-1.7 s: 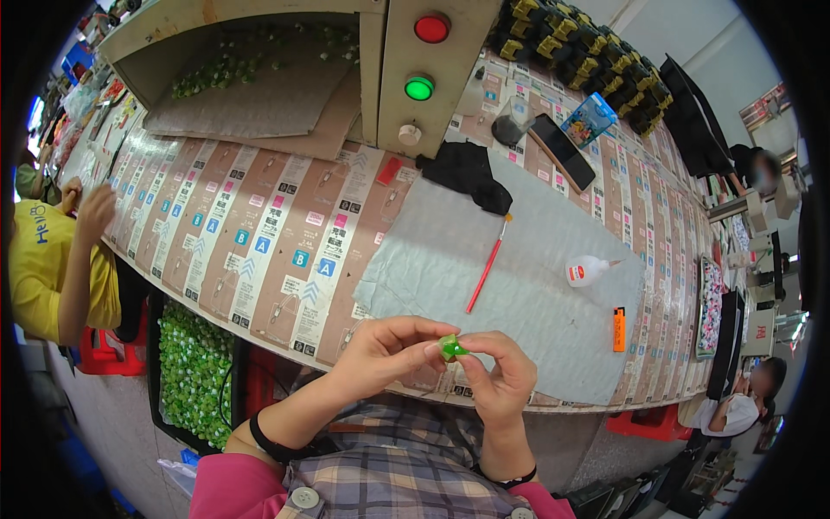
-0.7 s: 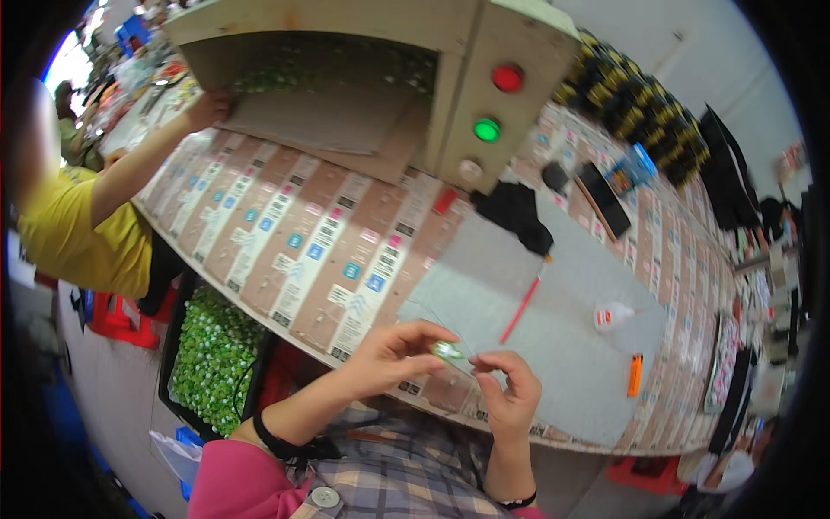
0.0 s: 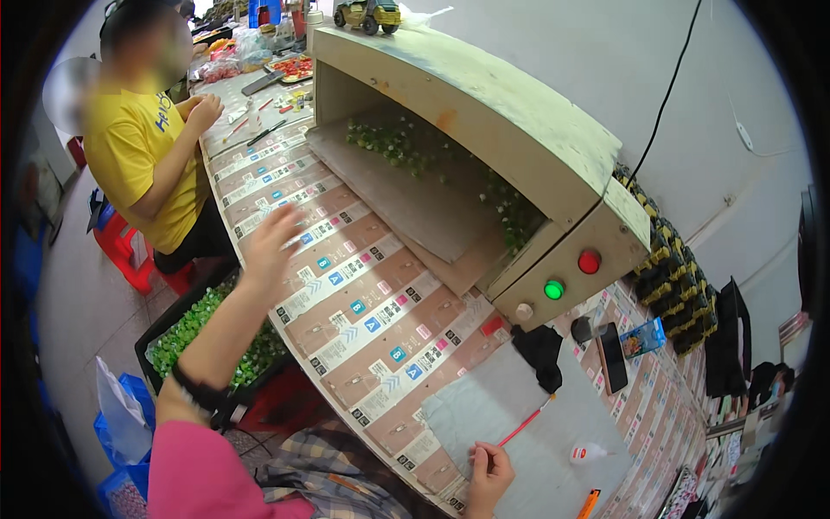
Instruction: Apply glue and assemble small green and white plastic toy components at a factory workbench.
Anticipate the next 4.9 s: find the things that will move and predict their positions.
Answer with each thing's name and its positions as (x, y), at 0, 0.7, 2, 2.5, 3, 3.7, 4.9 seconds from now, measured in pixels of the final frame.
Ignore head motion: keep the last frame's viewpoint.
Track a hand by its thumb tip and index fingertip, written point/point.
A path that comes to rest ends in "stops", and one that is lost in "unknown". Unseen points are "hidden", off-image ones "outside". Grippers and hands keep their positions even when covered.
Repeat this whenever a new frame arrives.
small green and white toy figure: hidden hidden (471, 443) (472, 454) (472, 454) (475, 457) (469, 461)
left hand: (293, 230)/(294, 222) (496, 222)/(497, 219) (466, 453)/(483, 437) (466, 465)/(480, 433) (463, 462)/(479, 437) (466, 451)/(475, 445) (469, 463)/(477, 453)
right hand: (481, 450)/(478, 446) (474, 451)/(474, 447) (477, 452)/(484, 441) (475, 462)/(482, 450) (476, 463)/(483, 451) (471, 462)/(486, 451) (468, 467)/(474, 463)

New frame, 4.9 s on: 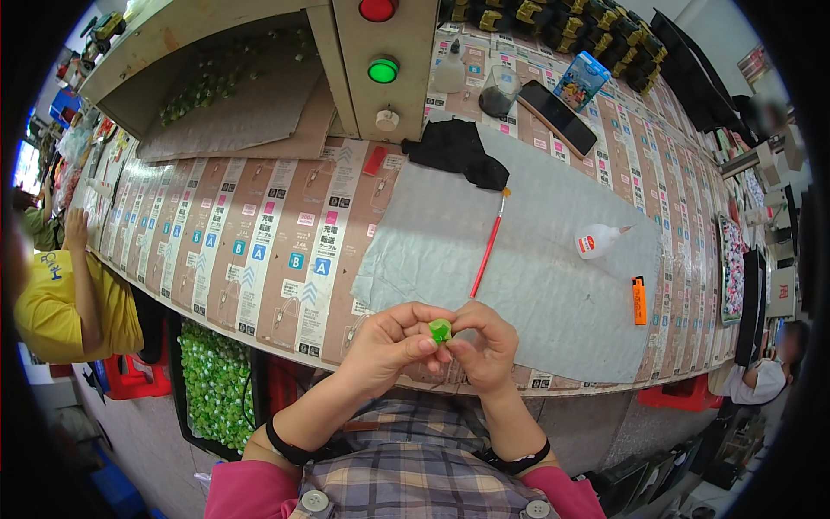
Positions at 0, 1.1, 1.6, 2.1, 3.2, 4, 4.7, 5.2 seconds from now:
small green and white toy figure: (440, 332) (436, 330) (438, 326) (452, 333) (458, 340) (456, 342) (449, 349) (447, 351)
left hand: (432, 339)/(448, 316) (438, 343)/(436, 317) (438, 334)/(441, 312) (435, 337)/(448, 317) (440, 338)/(448, 333) (437, 338)/(448, 334) (440, 357)/(454, 334) (441, 357)/(456, 341)
right hand: (445, 341)/(452, 330) (449, 328)/(451, 321) (439, 340)/(446, 316) (450, 340)/(455, 316) (456, 339)/(460, 333) (464, 336)/(466, 329) (450, 358)/(471, 347) (444, 364)/(467, 353)

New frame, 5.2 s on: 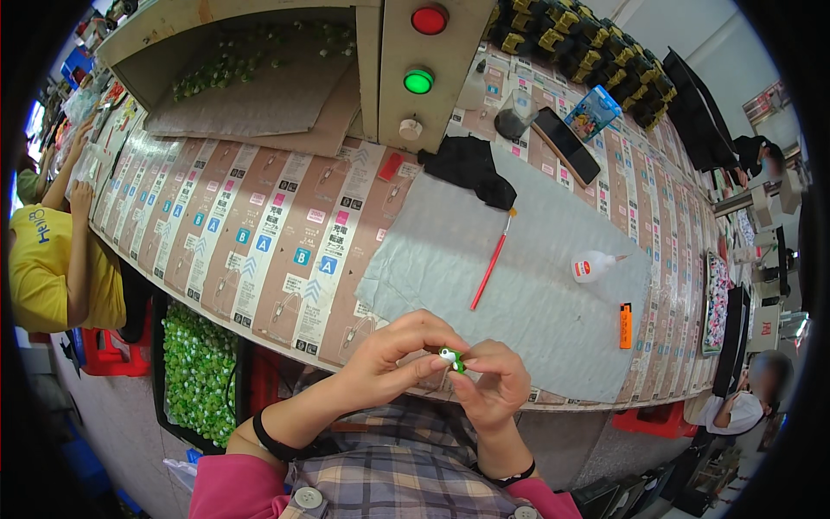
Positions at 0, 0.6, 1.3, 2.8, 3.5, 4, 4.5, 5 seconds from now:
small green and white toy figure: (451, 358) (418, 334) hidden hidden hidden (431, 347) (433, 347) (445, 348)
white glue bottle with red label: (591, 266) (591, 266) (559, 361) (541, 387) (542, 386) (543, 386) (612, 309) (598, 291)
left hand: (446, 363)/(461, 350) (416, 340)/(414, 315) unknown
right hand: (446, 371)/(471, 362) (599, 285)/(621, 276) (559, 382)/(558, 341) (524, 409)/(547, 371) (520, 409)/(545, 372) (528, 407)/(547, 372) (600, 308)/(619, 295) (594, 310)/(627, 302)

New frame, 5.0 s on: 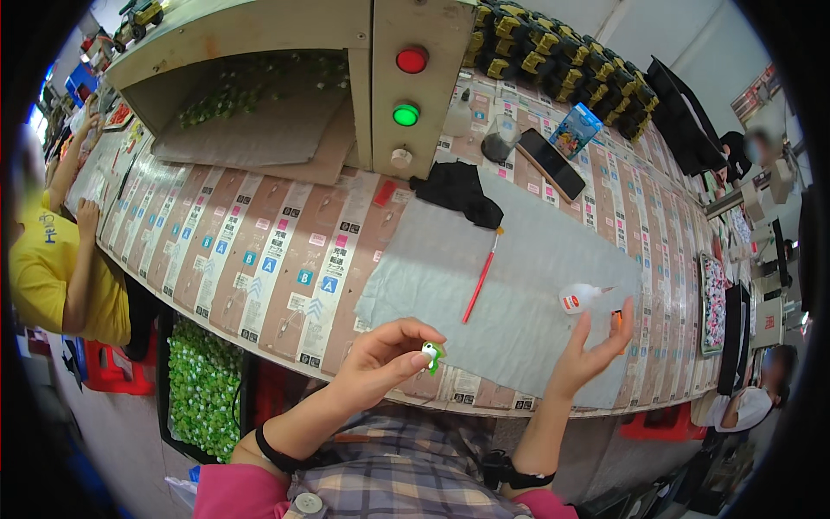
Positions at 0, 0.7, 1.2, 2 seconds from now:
small green and white toy figure: (432, 356) (442, 371) (444, 374) (438, 339)
left hand: (420, 358)/(434, 342) (434, 371)/(448, 354) (436, 374)/(449, 359) (430, 337)/(439, 328)
right hand: (582, 317)/(614, 306) (436, 381)/(455, 359) (438, 383)/(455, 365) (433, 348)/(446, 333)

